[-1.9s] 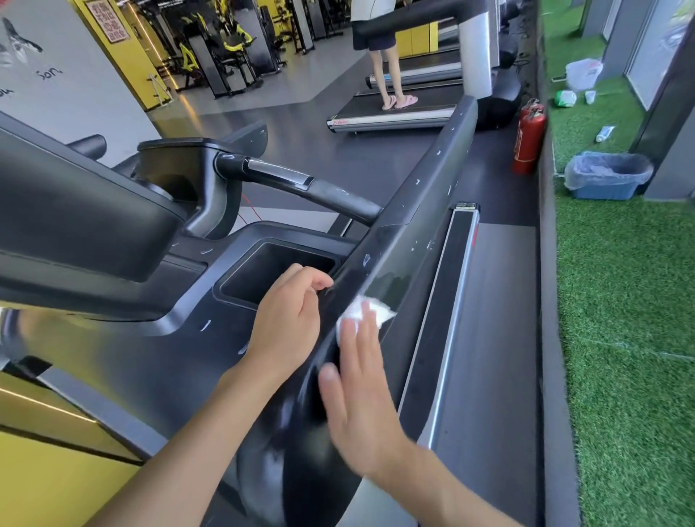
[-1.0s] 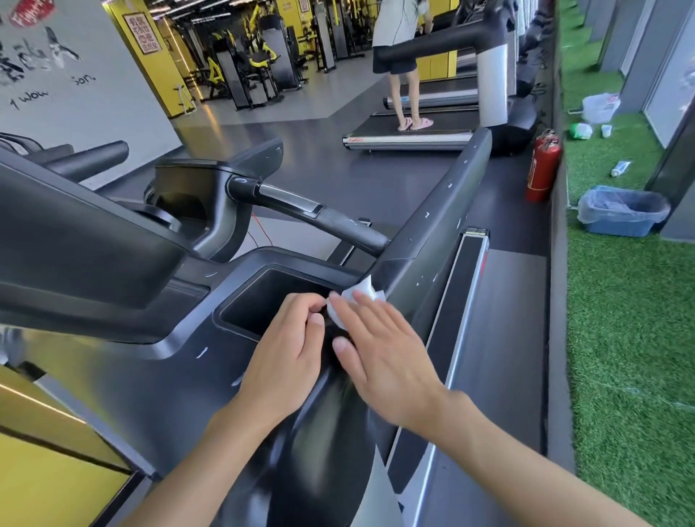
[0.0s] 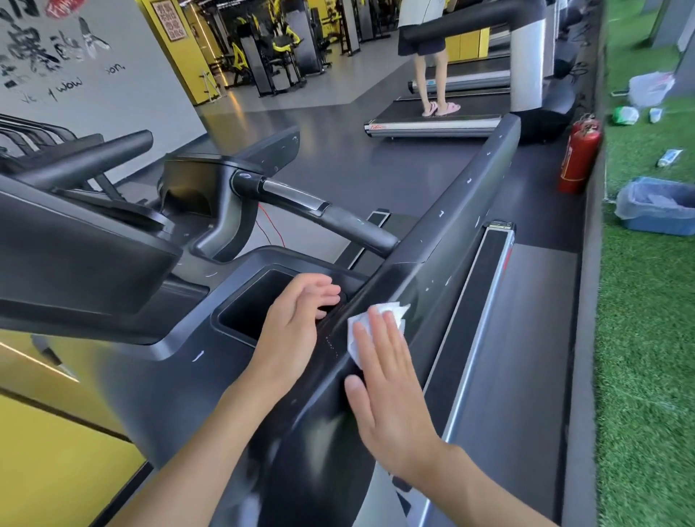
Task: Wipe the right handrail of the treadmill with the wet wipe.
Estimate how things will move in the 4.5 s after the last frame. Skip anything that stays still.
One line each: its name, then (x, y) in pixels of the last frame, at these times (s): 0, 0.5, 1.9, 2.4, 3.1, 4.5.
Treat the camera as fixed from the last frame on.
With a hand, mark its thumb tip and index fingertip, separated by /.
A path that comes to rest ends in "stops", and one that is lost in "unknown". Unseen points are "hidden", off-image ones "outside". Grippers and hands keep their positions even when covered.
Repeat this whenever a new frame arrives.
white wet wipe: (376, 327) (388, 288) (412, 332) (417, 303) (407, 283) (450, 279)
left hand: (313, 291)/(336, 284) (300, 286)/(329, 282) (360, 304)/(378, 290) (359, 302)/(378, 291) (377, 281)/(382, 266) (410, 251)/(421, 224)
right hand: (352, 368)/(355, 319) (371, 320)/(374, 286) (396, 338)/(418, 313) (392, 324)/(414, 292) (391, 318)/(391, 278) (440, 278)/(447, 267)

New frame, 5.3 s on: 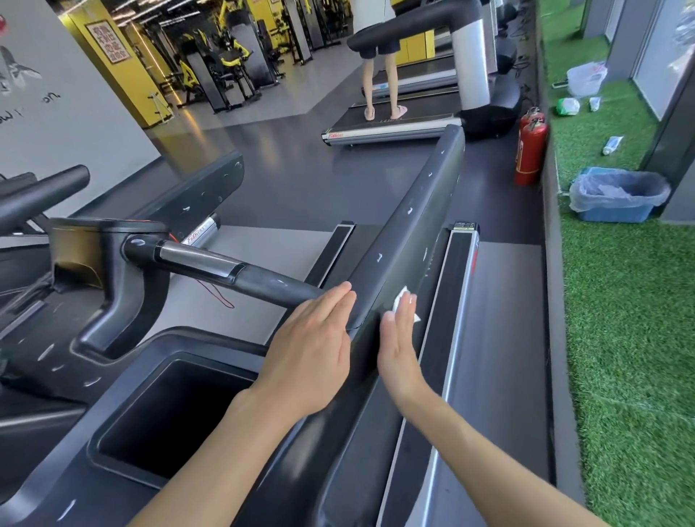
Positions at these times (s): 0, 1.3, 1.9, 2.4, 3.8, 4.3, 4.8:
white wet wipe: (403, 303) (403, 317) (398, 305) (414, 260) (420, 284) (424, 268) (396, 293)
left hand: (340, 325)/(351, 289) (361, 296)/(371, 270) (352, 292)/(374, 261) (356, 288)/(375, 259) (379, 264)/(388, 247) (384, 263)/(389, 247) (365, 264)/(386, 240)
right hand: (387, 314)/(407, 289) (387, 328)/(411, 303) (381, 331)/(398, 293) (397, 274)/(409, 244) (426, 279)/(408, 295) (416, 269)/(419, 260) (382, 319)/(406, 283)

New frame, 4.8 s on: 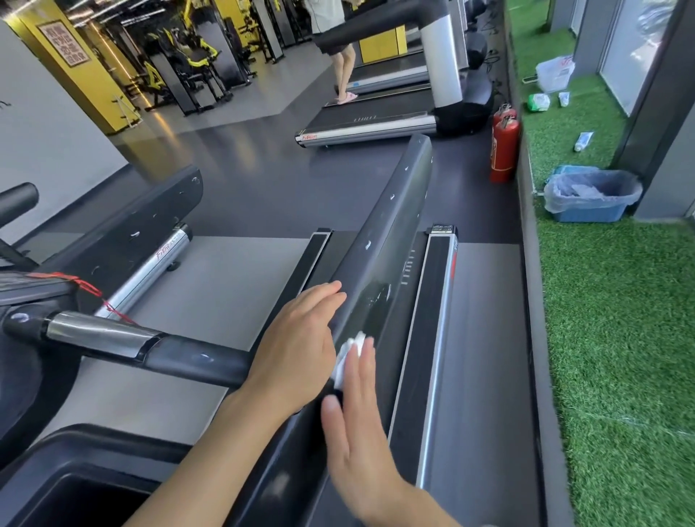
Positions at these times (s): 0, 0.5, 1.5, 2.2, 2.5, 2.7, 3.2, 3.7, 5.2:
white wet wipe: (349, 355) (364, 302) (386, 296) (396, 274) (390, 259) (375, 277) (393, 240) (392, 269) (400, 224)
left hand: (313, 320)/(338, 285) (316, 316)/(340, 285) (335, 291)/(351, 279) (343, 289)/(355, 274) (340, 278)/(357, 267) (346, 265)/(362, 244) (348, 262)/(363, 250) (370, 245)/(378, 232) (367, 252)/(377, 238)
right hand: (332, 392)/(361, 341) (345, 331)/(370, 289) (374, 317)/(392, 287) (383, 283)/(392, 262) (379, 278)/(395, 246) (368, 306)/(377, 267) (384, 258)/(396, 230) (379, 292)/(397, 259) (391, 238)/(401, 212)

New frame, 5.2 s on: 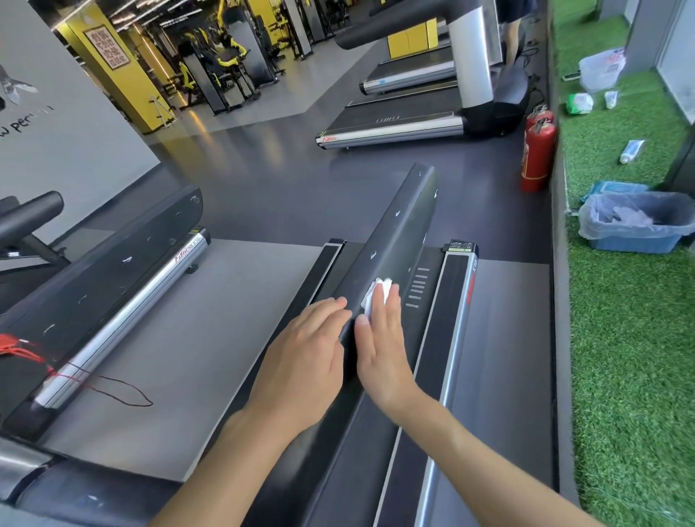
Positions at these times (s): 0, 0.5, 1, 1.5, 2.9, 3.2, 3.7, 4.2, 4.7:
white wet wipe: (377, 294) (372, 317) (392, 304) (409, 277) (405, 250) (403, 261) (418, 257) (418, 235) (413, 218)
left hand: (328, 337)/(346, 312) (341, 296)/(363, 272) (346, 303)/(367, 284) (356, 286)/(374, 257) (350, 286)/(372, 264) (374, 252)/(391, 227) (372, 259)/(389, 233) (371, 255)/(389, 230) (369, 250)/(387, 232)
right hand: (364, 313)/(380, 278) (357, 345)/(378, 304) (378, 312)/(385, 294) (394, 278)/(390, 271) (391, 266)/(409, 240) (390, 276)/(405, 252) (406, 251)/(407, 244) (407, 245)/(423, 225) (404, 231)/(417, 208)

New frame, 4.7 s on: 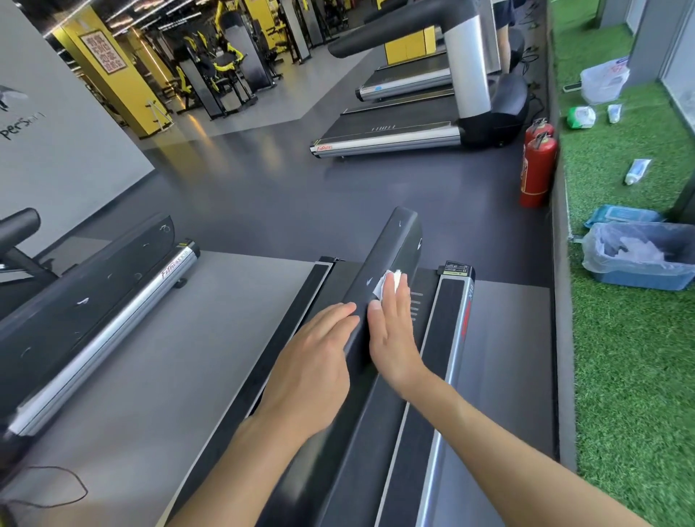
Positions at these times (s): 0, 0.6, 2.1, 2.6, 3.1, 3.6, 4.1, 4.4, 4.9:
white wet wipe: (388, 285) (373, 328) (408, 270) (390, 278) (408, 263) (421, 246) (403, 253) (410, 232) (409, 237)
left hand: (328, 340)/(353, 310) (335, 337)/(358, 321) (360, 282)/(377, 258) (365, 278)/(381, 250) (376, 261)/(389, 235) stops
right hand: (376, 302)/(394, 272) (359, 352)/(380, 313) (395, 283)/(413, 259) (383, 302)/(396, 267) (399, 278)/(415, 251) (411, 249)/(424, 238) (393, 270)/(408, 242) (401, 247)/(415, 223) (401, 249)/(413, 226)

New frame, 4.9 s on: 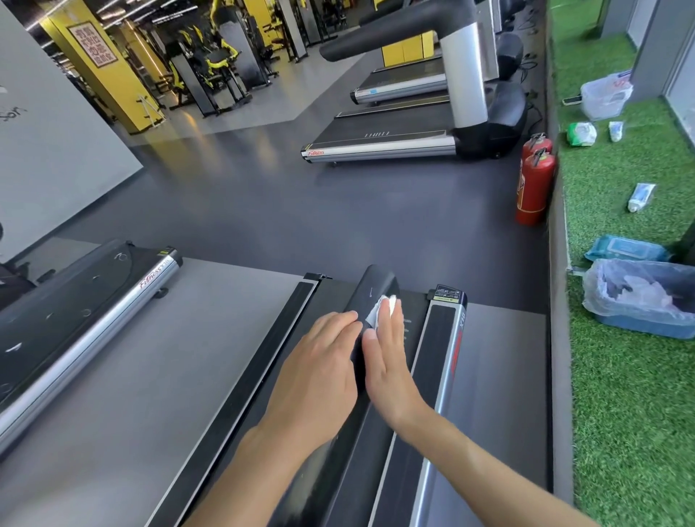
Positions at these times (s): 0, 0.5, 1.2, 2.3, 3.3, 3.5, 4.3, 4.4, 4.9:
white wet wipe: (381, 311) (418, 341) (390, 293) (388, 346) outside outside outside hidden hidden
left hand: (337, 351)/(358, 320) (337, 350)/(358, 314) (339, 357)/(358, 323) (311, 356)/(345, 339) outside outside unknown
right hand: (370, 329)/(388, 295) (411, 342)/(420, 350) (397, 304)/(385, 286) (389, 354)/(380, 360) outside outside outside unknown

